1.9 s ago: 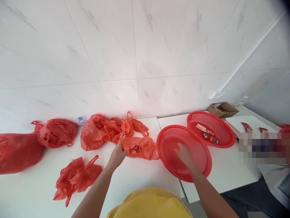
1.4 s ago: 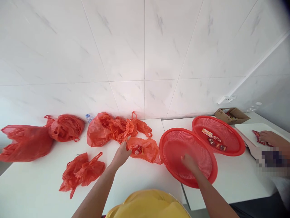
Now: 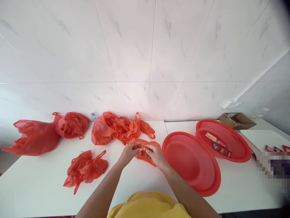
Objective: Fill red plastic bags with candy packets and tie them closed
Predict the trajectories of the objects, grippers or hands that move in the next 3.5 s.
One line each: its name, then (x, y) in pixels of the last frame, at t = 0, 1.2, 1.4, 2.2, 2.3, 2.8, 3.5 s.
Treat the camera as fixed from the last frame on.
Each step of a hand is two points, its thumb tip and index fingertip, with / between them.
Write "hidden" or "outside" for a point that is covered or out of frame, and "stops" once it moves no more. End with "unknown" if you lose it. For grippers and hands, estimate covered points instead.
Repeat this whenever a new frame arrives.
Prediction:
left hand: (142, 148)/(141, 147) (140, 147)/(139, 150) (139, 147)/(138, 149) (139, 146)/(139, 150) (140, 147)/(140, 151) (142, 150)/(140, 154) (140, 148)/(136, 153)
right hand: (145, 150)/(142, 146) (145, 149)/(144, 152) stops

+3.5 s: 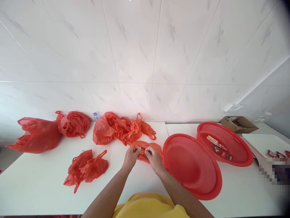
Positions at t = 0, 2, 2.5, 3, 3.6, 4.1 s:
red plastic bag: (148, 151) (148, 151) (148, 151) (148, 151) (146, 151) (143, 148)
left hand: (141, 148)/(137, 154) (134, 150)/(133, 149) (133, 151)/(133, 149) (131, 151)/(130, 150) (131, 151)/(130, 143) (129, 156)/(133, 149)

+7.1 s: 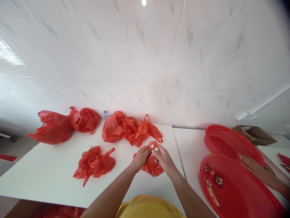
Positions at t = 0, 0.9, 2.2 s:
red plastic bag: (153, 163) (154, 165) (150, 153)
left hand: (153, 147)/(154, 154) (147, 153)/(148, 156) (131, 155)/(131, 158)
right hand: (153, 149)/(151, 146) (156, 150)/(150, 150) (169, 154)/(168, 151)

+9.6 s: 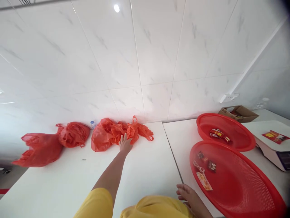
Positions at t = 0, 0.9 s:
red plastic bag: (130, 133) (144, 165)
left hand: (131, 146)/(132, 140) (132, 168)/(133, 166)
right hand: (178, 190)/(176, 188) (163, 152)/(163, 152)

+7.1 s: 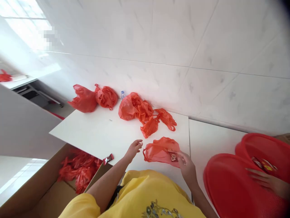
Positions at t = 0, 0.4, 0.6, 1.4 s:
handful of candy packets: (173, 156) (169, 158) (169, 158) (168, 152)
small red candy packet: (108, 159) (108, 158) (108, 157) (160, 146)
left hand: (142, 143)/(143, 142) (112, 158)/(107, 155) (110, 157)/(109, 155) (161, 149)/(160, 146)
right hand: (177, 156)/(175, 152) (172, 163)/(178, 152) (172, 161)/(176, 151) (175, 156)/(175, 160)

